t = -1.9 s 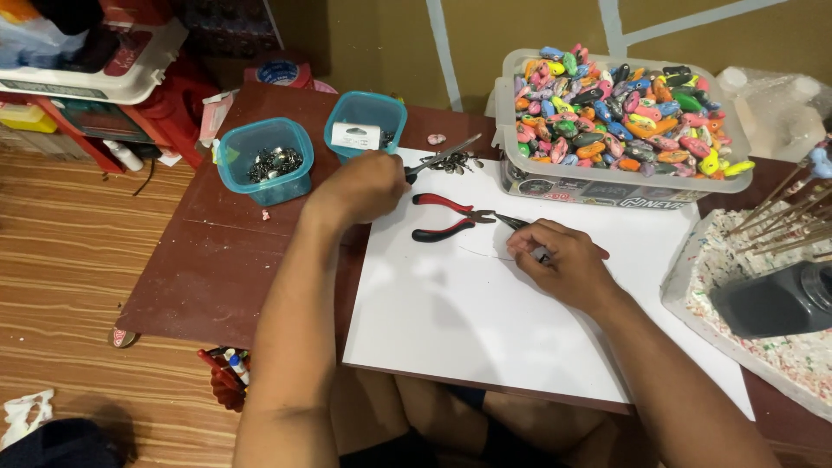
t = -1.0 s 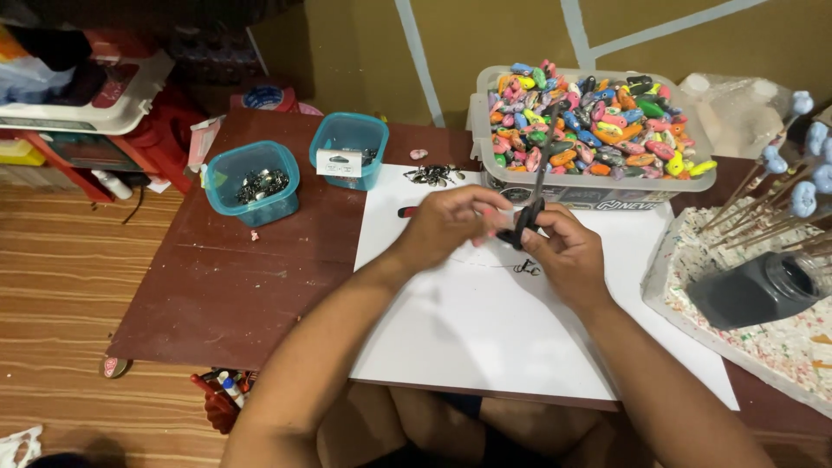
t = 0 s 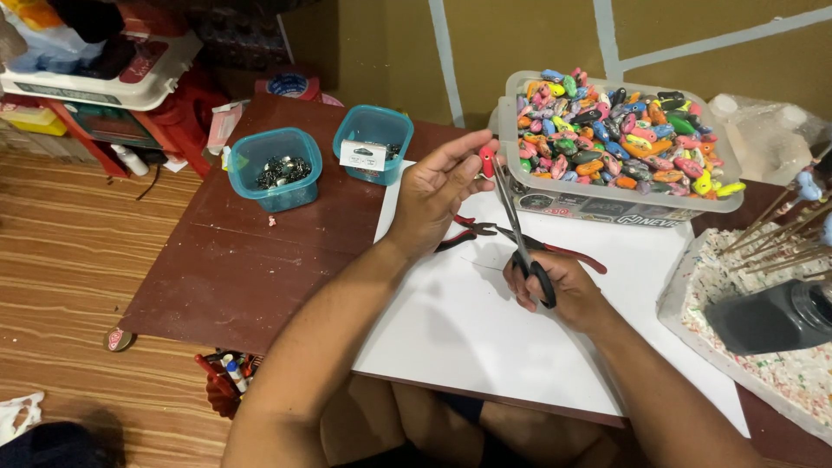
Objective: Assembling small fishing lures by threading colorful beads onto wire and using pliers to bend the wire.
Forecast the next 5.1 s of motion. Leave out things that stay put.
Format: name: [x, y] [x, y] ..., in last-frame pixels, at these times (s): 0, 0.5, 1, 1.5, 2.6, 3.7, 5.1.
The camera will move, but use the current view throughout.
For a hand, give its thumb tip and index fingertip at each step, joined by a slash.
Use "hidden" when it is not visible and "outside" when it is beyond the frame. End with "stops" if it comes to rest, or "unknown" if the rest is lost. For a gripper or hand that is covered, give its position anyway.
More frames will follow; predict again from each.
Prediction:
black-handled scissors: [516, 230] [513, 232] [513, 231] [515, 231] [523, 231] [569, 229] [531, 251]
red lure bead: [487, 161] [487, 160] [489, 168] [488, 167] [480, 160] [479, 185] [475, 201]
left hand: [473, 160]/[483, 133] [473, 161]/[486, 138] [478, 165]/[489, 141] [478, 165]/[486, 142] [471, 159]/[479, 141] [486, 181]/[503, 176] [509, 222]/[511, 216]
right hand: [529, 280]/[522, 294] [525, 282]/[521, 296] [522, 282]/[530, 299] [521, 280]/[533, 300] [549, 281]/[537, 296] [625, 270]/[563, 295] [577, 303]/[529, 289]

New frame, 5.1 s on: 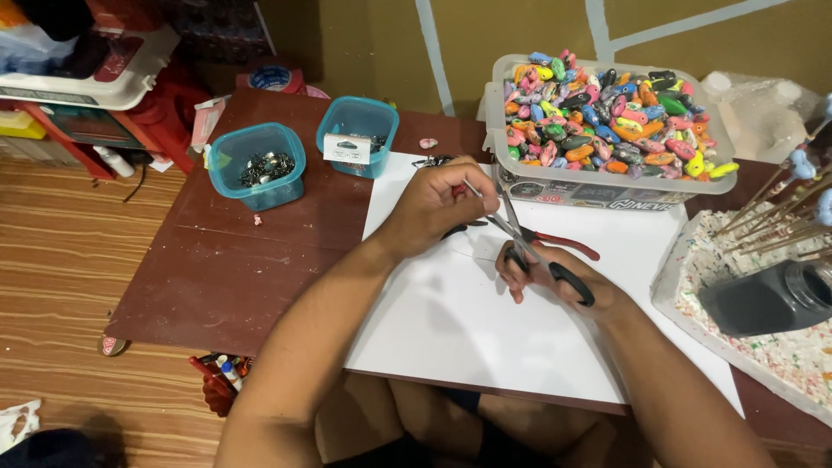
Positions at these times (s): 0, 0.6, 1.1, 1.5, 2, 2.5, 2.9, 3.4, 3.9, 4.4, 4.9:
black-handled scissors: [519, 238] [527, 238] [510, 241] [507, 238] [512, 230] [508, 228] [507, 228] [529, 193] [520, 193] stops
left hand: [494, 209]/[496, 204] [484, 191]/[493, 180] [477, 169]/[481, 187] [496, 199]/[488, 195] [490, 186]/[494, 183] [485, 176]/[489, 177] [456, 147]/[464, 147] [423, 137]/[415, 119] [483, 170]/[481, 174] [490, 181]/[480, 176] [478, 178]/[484, 180]
right hand: [565, 289]/[518, 277] [575, 281]/[525, 278] [575, 277]/[528, 294] [570, 264]/[523, 294] [575, 251]/[526, 281] [563, 251]/[522, 279] [560, 252]/[520, 278] [518, 243]/[542, 234] [518, 231]/[559, 221] stops

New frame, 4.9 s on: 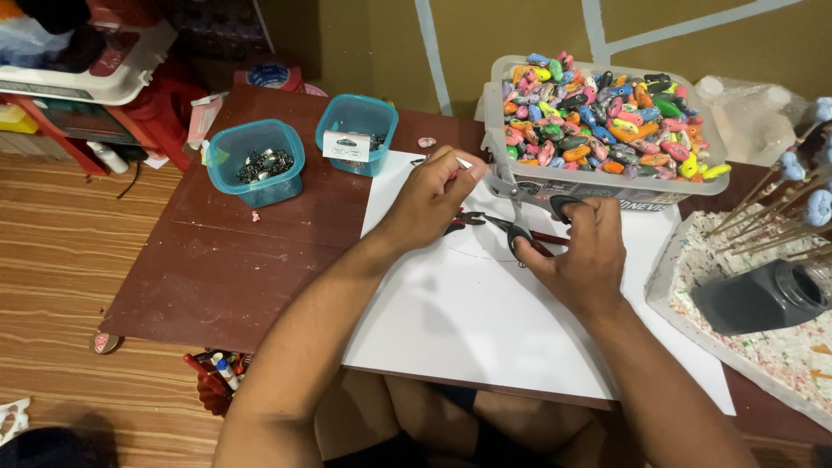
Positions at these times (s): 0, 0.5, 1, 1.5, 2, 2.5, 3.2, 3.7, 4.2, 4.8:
black-handled scissors: [515, 194] [514, 193] [509, 191] [511, 195] [519, 189] [511, 193] [537, 197] [522, 210] [525, 212] [530, 185]
red lure bead: hidden hidden hidden [433, 169] [444, 173] [446, 179] [445, 176] [450, 181] stops
left hand: [478, 175]/[484, 177] [488, 184]/[489, 171] [488, 169]/[476, 179] [470, 157]/[466, 176] [473, 161]/[485, 167] [485, 172]/[483, 176] [487, 177]/[482, 168] [495, 183]/[479, 194] [499, 188]/[497, 178] [489, 190]/[493, 173]
right hand: [519, 230]/[563, 219] [518, 232]/[558, 219] [517, 241]/[542, 228] [517, 235]/[554, 224] [515, 239]/[532, 237] [517, 241]/[539, 230] [594, 225]/[541, 258] [571, 242]/[529, 263] [574, 247]/[532, 260] [525, 233]/[567, 221]

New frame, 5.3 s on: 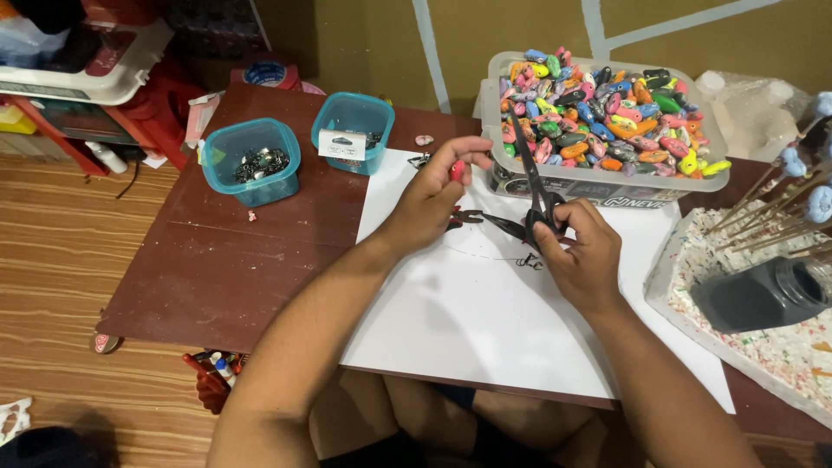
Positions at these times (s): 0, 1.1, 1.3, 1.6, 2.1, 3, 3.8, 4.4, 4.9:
black-handled scissors: [536, 182] [508, 205] [508, 206] [511, 206] [515, 206] stops
red lure bead: [458, 170] [463, 136] [467, 138] [463, 140] [468, 157] [483, 180] stops
left hand: [459, 191]/[487, 145] [460, 147]/[464, 116] [461, 149]/[472, 123] [459, 150]/[466, 123] [461, 158]/[472, 140] [482, 185]/[477, 162] stops
right hand: [536, 220]/[552, 225] [537, 256]/[523, 270] [536, 257]/[521, 270] [539, 256]/[524, 270] [522, 253]/[541, 240] [524, 242]/[556, 229] [530, 237]/[556, 229] [528, 239]/[555, 235] [526, 240]/[554, 236]

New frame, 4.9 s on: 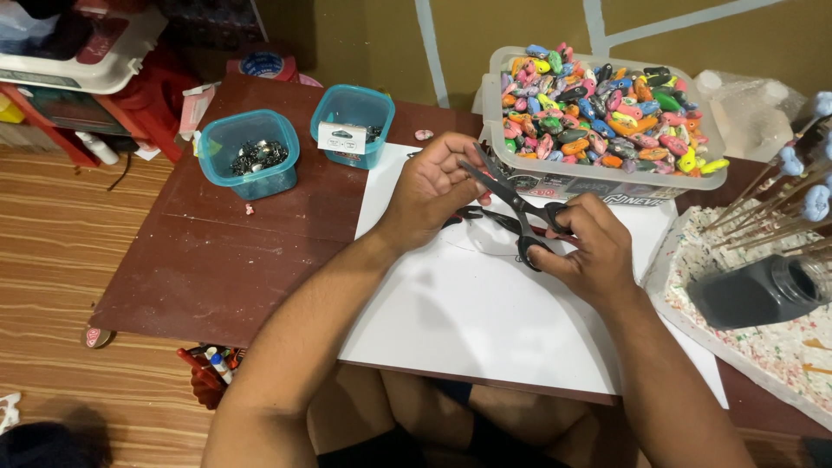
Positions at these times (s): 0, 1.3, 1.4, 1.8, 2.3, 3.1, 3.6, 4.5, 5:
black-handled scissors: [519, 204] [552, 172] [552, 172] [539, 178] [522, 187] [521, 195] [522, 197] [523, 198] [533, 195]
red lure bead: [482, 183] [487, 161] [488, 162] [483, 159] [481, 153] [488, 160] [484, 172] [489, 179] [492, 177]
left hand: [482, 181]/[479, 158] [499, 174]/[495, 148] [499, 174]/[495, 148] [493, 168]/[488, 147] [493, 168]/[483, 132] [478, 168]/[486, 148] stops
right hand: [526, 239]/[554, 236] [551, 217]/[568, 219] [550, 216]/[568, 218] [544, 223]/[559, 220] [533, 230]/[548, 222] [526, 231]/[559, 222] [530, 230]/[558, 226] [536, 227]/[567, 227] [538, 226]/[565, 228]

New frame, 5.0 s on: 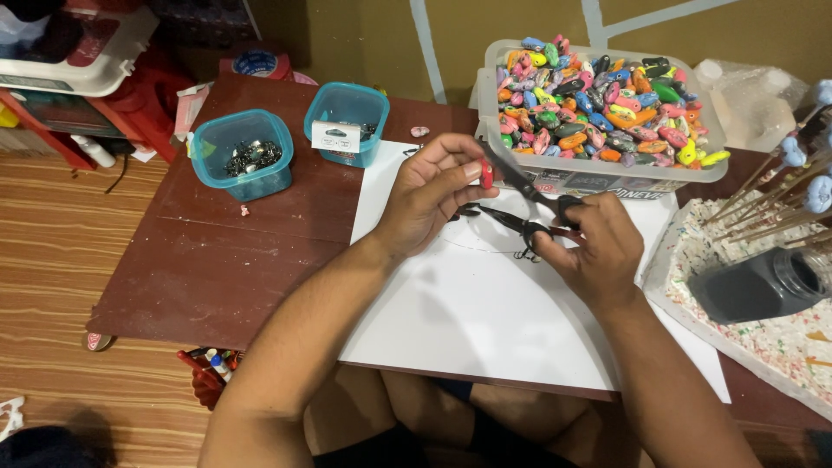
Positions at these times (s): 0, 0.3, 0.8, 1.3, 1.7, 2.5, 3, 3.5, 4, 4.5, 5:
black-handled scissors: [529, 191] [537, 177] [463, 249] [449, 292] stops
red lure bead: [486, 174] [482, 170] [472, 153] [463, 155] [475, 163] [474, 167] [472, 167] [486, 168] [498, 180] [498, 176] [515, 199]
thin wire with fishing hook: [501, 252] [501, 252] [501, 252] [501, 252] [501, 252] [450, 258] [478, 218] [545, 197] [529, 209] [520, 208] [526, 220]
left hand: [471, 166]/[478, 150] [464, 163]/[478, 149] [470, 165]/[470, 136] [474, 163]/[472, 141] [479, 172]/[478, 145] [481, 178]/[483, 155] [478, 178]/[480, 155] [477, 172]/[484, 148] [483, 176]/[501, 157] [476, 168]/[499, 152] [495, 190]/[519, 176]
right hand: [534, 223]/[562, 224] [544, 211]/[568, 212] [498, 273]/[515, 255] [496, 308]/[498, 287] [476, 261]/[473, 241] [459, 258]/[467, 253] [495, 240]/[493, 234] [561, 195]/[555, 187] [534, 213]/[536, 198] [523, 224]/[528, 206] [527, 226]/[530, 211]

